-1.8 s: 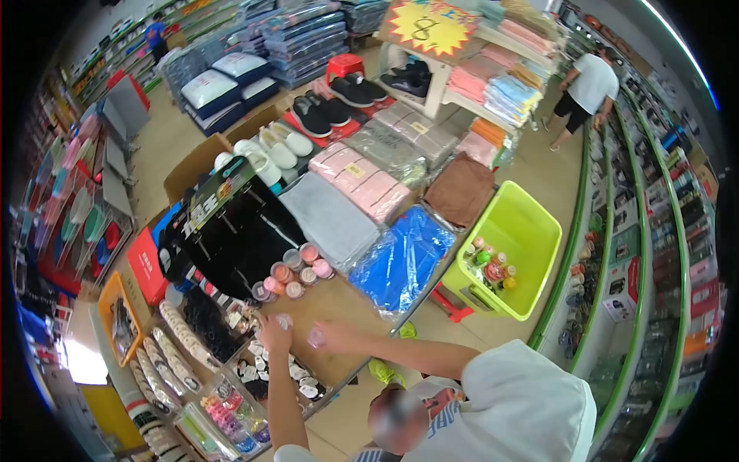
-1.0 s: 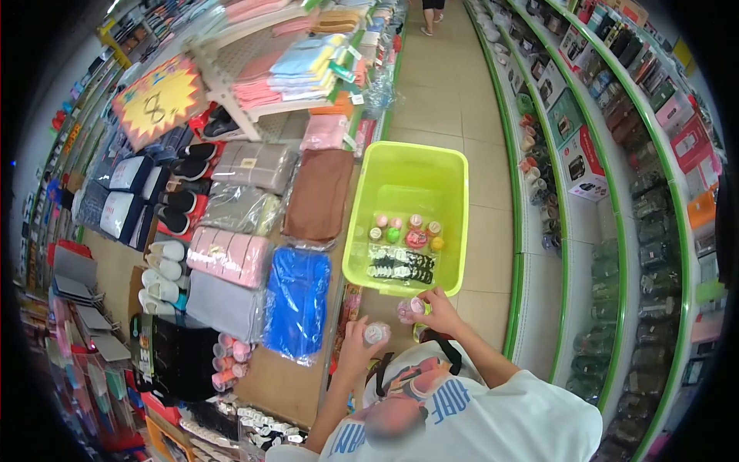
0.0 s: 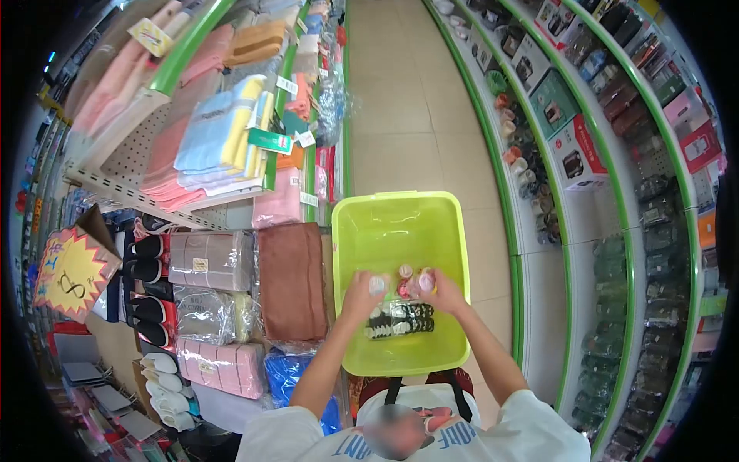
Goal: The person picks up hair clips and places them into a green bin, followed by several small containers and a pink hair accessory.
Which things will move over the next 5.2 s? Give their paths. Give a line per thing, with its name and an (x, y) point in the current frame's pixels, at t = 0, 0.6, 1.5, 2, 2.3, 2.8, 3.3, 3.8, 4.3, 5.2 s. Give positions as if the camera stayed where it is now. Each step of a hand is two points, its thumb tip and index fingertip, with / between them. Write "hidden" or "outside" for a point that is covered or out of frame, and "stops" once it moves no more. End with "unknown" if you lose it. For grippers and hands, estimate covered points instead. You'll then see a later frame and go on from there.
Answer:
small clear jar with whitish lid: (376, 285) (370, 261) (365, 266) stops
small clear jar with pink contents: (424, 283) (387, 262) (382, 265) stops
small jar with pale pink lid: (272, 455) (272, 455) (272, 455) (272, 455) (272, 455) (272, 455) (272, 454) (281, 453) outside (416, 400)
small clear jar with labeled lid: (269, 446) (269, 446) (269, 446) (269, 446) (269, 446) (269, 446) (267, 445) (271, 444) outside (447, 374)
left hand: (386, 292)/(375, 277) (370, 261)/(365, 255) (389, 313)/(380, 298) outside outside outside (279, 461)/(264, 458) (287, 459)/(273, 458) outside (435, 409)/(408, 392)
right hand: (416, 293)/(426, 276) (384, 269)/(391, 256) (422, 327)/(424, 320) (415, 388)/(411, 382) (372, 444)/(368, 439) outside/(289, 459) (270, 453)/(262, 442) (272, 452)/(263, 443) outside (452, 388)/(451, 367)

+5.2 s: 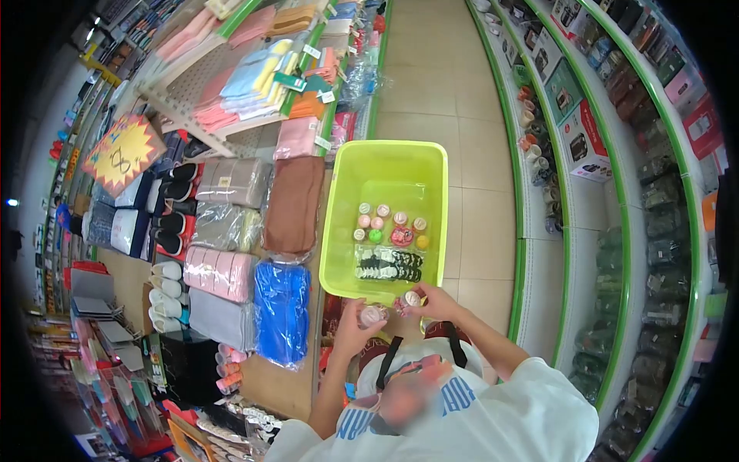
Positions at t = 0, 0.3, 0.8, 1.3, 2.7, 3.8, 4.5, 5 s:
small jar with pale pink lid: (371, 315) (380, 252) (406, 202) hidden hidden hidden (404, 204) (404, 204)
small clear jar with labeled lid: (409, 301) (414, 239) (419, 210) (418, 209) hidden hidden (422, 210) (422, 210)
clear container with transparent lid: (225, 388) (225, 388) (225, 388) (225, 388) (225, 388) (226, 389) (271, 390) (369, 261)
slim orange container with pink cap: (226, 381) (226, 381) (226, 381) (226, 381) (226, 381) (220, 388) (367, 333) (414, 249)
left hand: (384, 324)/(363, 300) (388, 260)/(375, 238) (409, 208)/(403, 197) (402, 202)/(403, 197) (297, 393)/(297, 389) (229, 390)/(220, 388) (277, 393)/(260, 387) (377, 267)/(362, 249)
right hand: (408, 311)/(412, 293) (405, 242)/(413, 232) (416, 213)/(421, 201) (411, 211)/(420, 204) (301, 357)/(299, 354) (218, 391)/(213, 388) (359, 347)/(364, 331) (414, 253)/(419, 240)

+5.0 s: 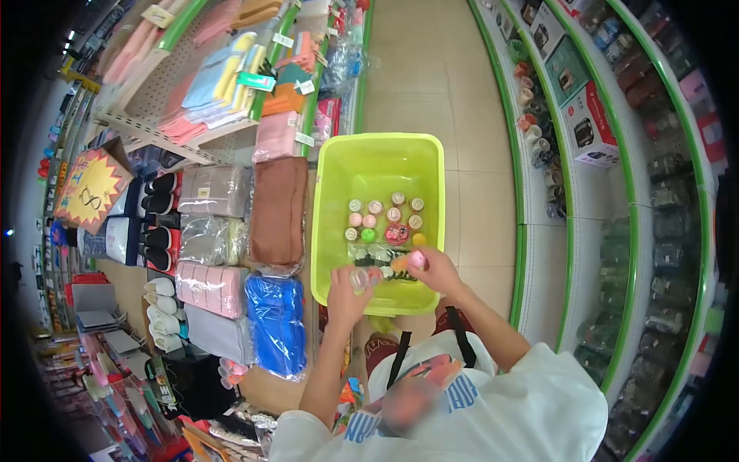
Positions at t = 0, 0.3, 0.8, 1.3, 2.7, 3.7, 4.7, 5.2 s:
clear container with transparent lid: (361, 278) (356, 199) (355, 189) (354, 182) hidden hidden (358, 186) (358, 186)
slim orange container with pink cap: (410, 261) (395, 197) (375, 188) (373, 185) hidden hidden (374, 187) (374, 187)
clear container with orange contents: (230, 380) (230, 380) (230, 380) (230, 380) (230, 380) (259, 427) (372, 271) (389, 225)
clear container with grayish lid: (226, 370) (226, 370) (226, 370) (226, 370) (226, 370) (236, 409) (419, 238) (419, 207)
left hand: (370, 286)/(352, 268) (364, 203)/(352, 195) (360, 184)/(356, 173) (354, 192)/(348, 182) (234, 398)/(222, 397) (255, 429)/(249, 430) (383, 279)/(361, 262) (401, 177)/(398, 172)
right hand: (409, 269)/(415, 253) (389, 203)/(395, 191) (373, 192)/(376, 181) (370, 193)/(377, 183) (241, 389)/(239, 385) (238, 415)/(227, 404) (417, 250)/(422, 224) (418, 183)/(420, 177)

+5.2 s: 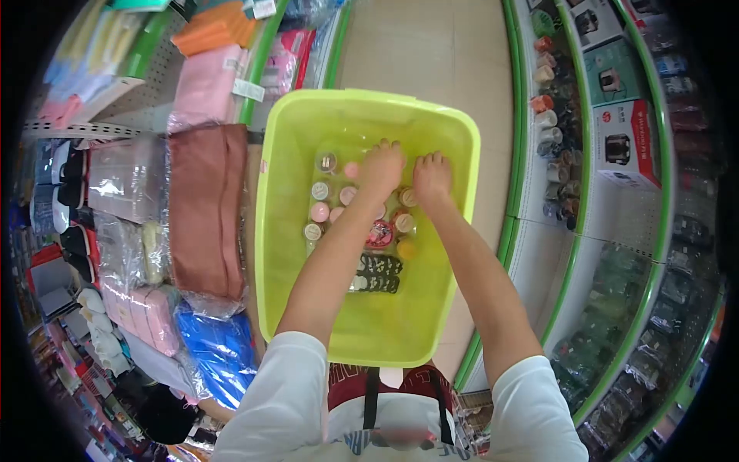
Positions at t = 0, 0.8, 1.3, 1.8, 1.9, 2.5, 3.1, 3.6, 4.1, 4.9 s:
clear container with orange contents: (379, 251) (398, 159) stops
clear container with grayish lid: (429, 230) (419, 159) stops
clear container with coral contents: (178, 393) (178, 393) (178, 393) (178, 393) (178, 393) (176, 391) (180, 410) (244, 430) (319, 156) (327, 140)
small container with pink cap: (193, 399) (193, 399) (193, 399) (193, 399) (193, 399) (192, 401) (210, 428) (319, 413) (386, 166) (347, 151)
left hand: (396, 163)/(393, 155) (394, 185)/(391, 173) (357, 421)/(352, 413) (273, 447)/(270, 443) (252, 441)/(250, 437) (180, 401)/(173, 396) (182, 415)/(174, 409) (245, 449)/(223, 436) (321, 171)/(307, 139) (327, 141)/(324, 139)
right hand: (422, 177)/(425, 168) (397, 268)/(404, 250) (416, 400)/(414, 380) (267, 434)/(259, 423) (242, 432)/(234, 422) (193, 408)/(176, 402) (208, 434)/(201, 430) (316, 434)/(318, 407) (381, 178)/(398, 154) (347, 149)/(353, 144)

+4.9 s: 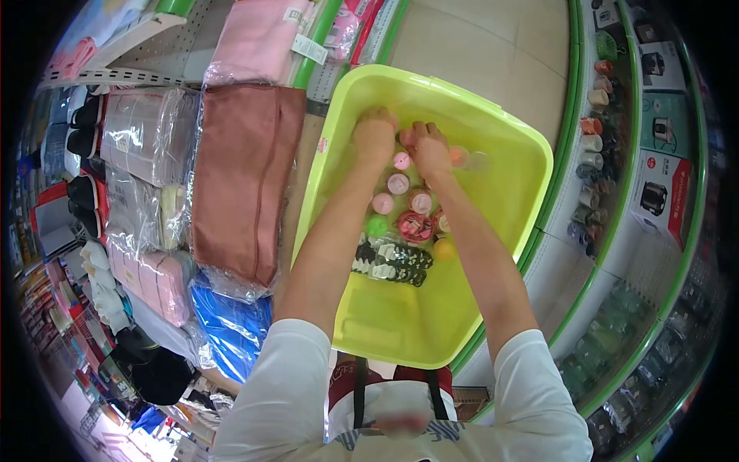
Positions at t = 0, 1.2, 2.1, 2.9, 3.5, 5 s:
slim orange container with pink cap: (402, 161) (373, 162) hidden hidden hidden (391, 216)
small pink hair accessory: hidden hidden hidden (194, 403) (192, 396) (414, 321)
left hand: (389, 123)/(385, 119) (364, 229)/(361, 221) (291, 392)/(288, 386) (217, 409)/(219, 407) (260, 415)/(258, 411) (327, 399)/(327, 391)
right hand: (410, 137)/(416, 132) (386, 167)/(388, 155) (416, 190)/(426, 173) (204, 398)/(201, 391) (194, 389)/(188, 384) (398, 314)/(416, 306)

